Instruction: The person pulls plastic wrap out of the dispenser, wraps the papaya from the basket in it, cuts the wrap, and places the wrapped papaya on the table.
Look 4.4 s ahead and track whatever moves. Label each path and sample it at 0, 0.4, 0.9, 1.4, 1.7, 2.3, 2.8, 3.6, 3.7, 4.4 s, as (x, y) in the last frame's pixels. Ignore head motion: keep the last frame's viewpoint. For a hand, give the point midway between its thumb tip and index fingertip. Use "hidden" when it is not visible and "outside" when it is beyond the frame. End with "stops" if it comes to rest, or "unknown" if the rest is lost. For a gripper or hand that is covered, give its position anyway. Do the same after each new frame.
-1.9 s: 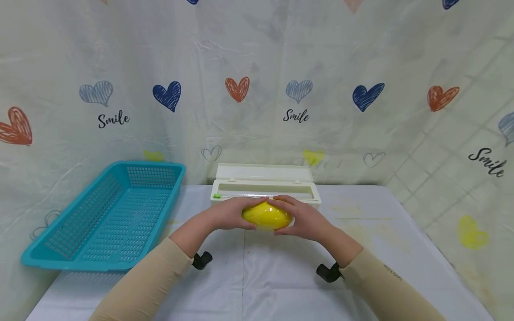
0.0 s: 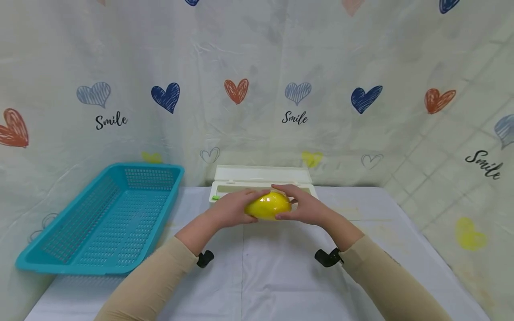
yellow papaya: (268, 206) (266, 203) (266, 201) (264, 197) (265, 197) (267, 195) (265, 192) (265, 183) (265, 181) (264, 173)
clear plastic wrap sheet: (268, 201) (266, 200) (266, 198) (263, 196) (265, 195) (267, 194) (265, 192) (264, 186) (265, 185) (264, 178)
left hand: (270, 207) (269, 203) (269, 200) (261, 193) (267, 197) (267, 197) (266, 193) (263, 183) (263, 181) (263, 172)
right hand: (280, 202) (277, 210) (277, 206) (276, 201) (277, 198) (278, 196) (279, 196) (279, 185) (280, 183) (280, 175)

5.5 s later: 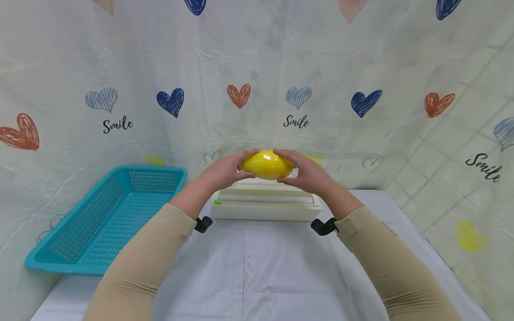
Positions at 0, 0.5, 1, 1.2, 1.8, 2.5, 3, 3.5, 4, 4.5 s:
yellow papaya: (267, 165) (267, 173) (267, 199) (267, 203) (264, 201) (265, 198) (266, 189) (266, 177) (266, 168) (268, 162)
clear plastic wrap sheet: (267, 173) (267, 179) (267, 198) (267, 201) (264, 200) (265, 198) (266, 190) (266, 181) (266, 174) (268, 170)
left hand: (265, 164) (265, 173) (265, 197) (265, 201) (261, 197) (260, 204) (257, 190) (259, 177) (258, 168) (259, 161)
right hand: (283, 167) (282, 175) (282, 200) (283, 202) (276, 206) (278, 202) (280, 192) (280, 179) (280, 170) (282, 163)

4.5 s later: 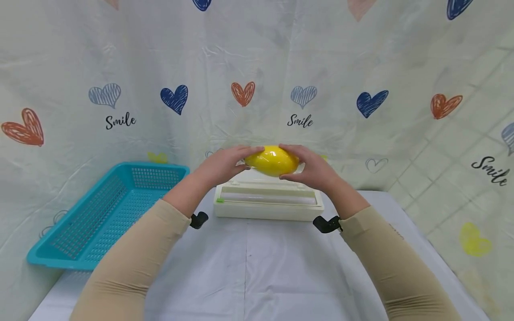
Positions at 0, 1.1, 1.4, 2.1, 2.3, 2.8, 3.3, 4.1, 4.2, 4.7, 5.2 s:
yellow papaya: (272, 161) (268, 218) (264, 228) (262, 232) (262, 232) stops
clear plastic wrap sheet: (272, 169) (269, 215) (265, 224) (265, 227) (265, 227) (263, 229) (264, 231) (257, 228) stops
left hand: (263, 161) (259, 220) (259, 231) (258, 231) (259, 231) (258, 231) (249, 214) (231, 194) stops
right hand: (286, 162) (282, 220) (278, 231) (276, 234) (276, 234) (274, 236) (276, 233) (253, 204) (246, 201) (231, 197) (228, 198)

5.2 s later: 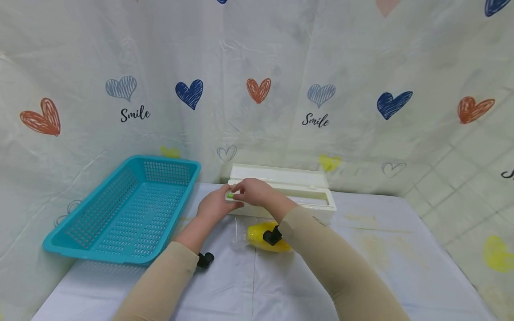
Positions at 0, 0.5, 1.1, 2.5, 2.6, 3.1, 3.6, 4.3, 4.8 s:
clear plastic wrap sheet: (263, 228) (263, 228) (263, 228) (263, 228) (263, 228) (263, 228) (263, 228) (277, 231) (276, 231)
green sliding cutter tab: (230, 195) (229, 196) (239, 197) (288, 202) (296, 202) (310, 204) (333, 206) hidden hidden
left hand: (243, 195) (245, 197) (245, 195) (245, 196) (246, 195) (245, 195) (246, 195) (246, 199) (246, 207)
right hand: (239, 196) (236, 198) (245, 200) (296, 206) (304, 206) (319, 208) (342, 211) (325, 210) (325, 211)

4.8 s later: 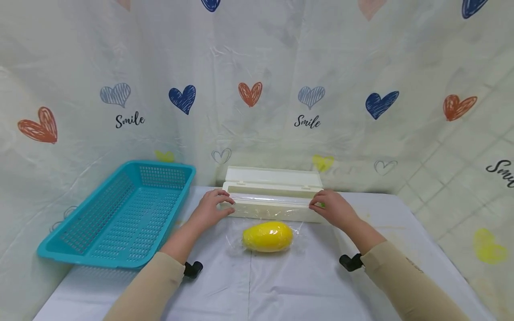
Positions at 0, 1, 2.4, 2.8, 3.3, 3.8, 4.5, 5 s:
yellow papaya: (267, 236) (268, 238) (268, 244) (268, 246) stops
clear plastic wrap sheet: (267, 229) (268, 234) (269, 243) (269, 244) (269, 245) stops
left hand: (240, 208) (238, 212) (233, 233) (232, 239) (233, 242) (233, 234) (254, 242) (263, 252)
right hand: (317, 210) (322, 215) (328, 249) (324, 256) (320, 259) (323, 255) (306, 244) (285, 245)

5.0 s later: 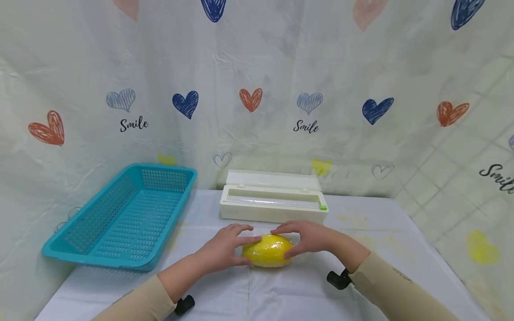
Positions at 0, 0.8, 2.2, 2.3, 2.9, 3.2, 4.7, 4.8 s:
yellow papaya: (267, 251) (271, 248) (272, 247) (272, 247) (273, 253) (273, 253) (279, 248) (278, 248)
clear plastic wrap sheet: (267, 250) (272, 249) (275, 255) (275, 255) (276, 260) (276, 260) (279, 250) (278, 250)
left hand: (263, 253) (266, 236) (272, 245) (274, 245) (276, 250) (273, 247) (279, 271) (279, 268)
right hand: (284, 246) (282, 248) (279, 241) (280, 241) (285, 248) (287, 247) (294, 275) (293, 273)

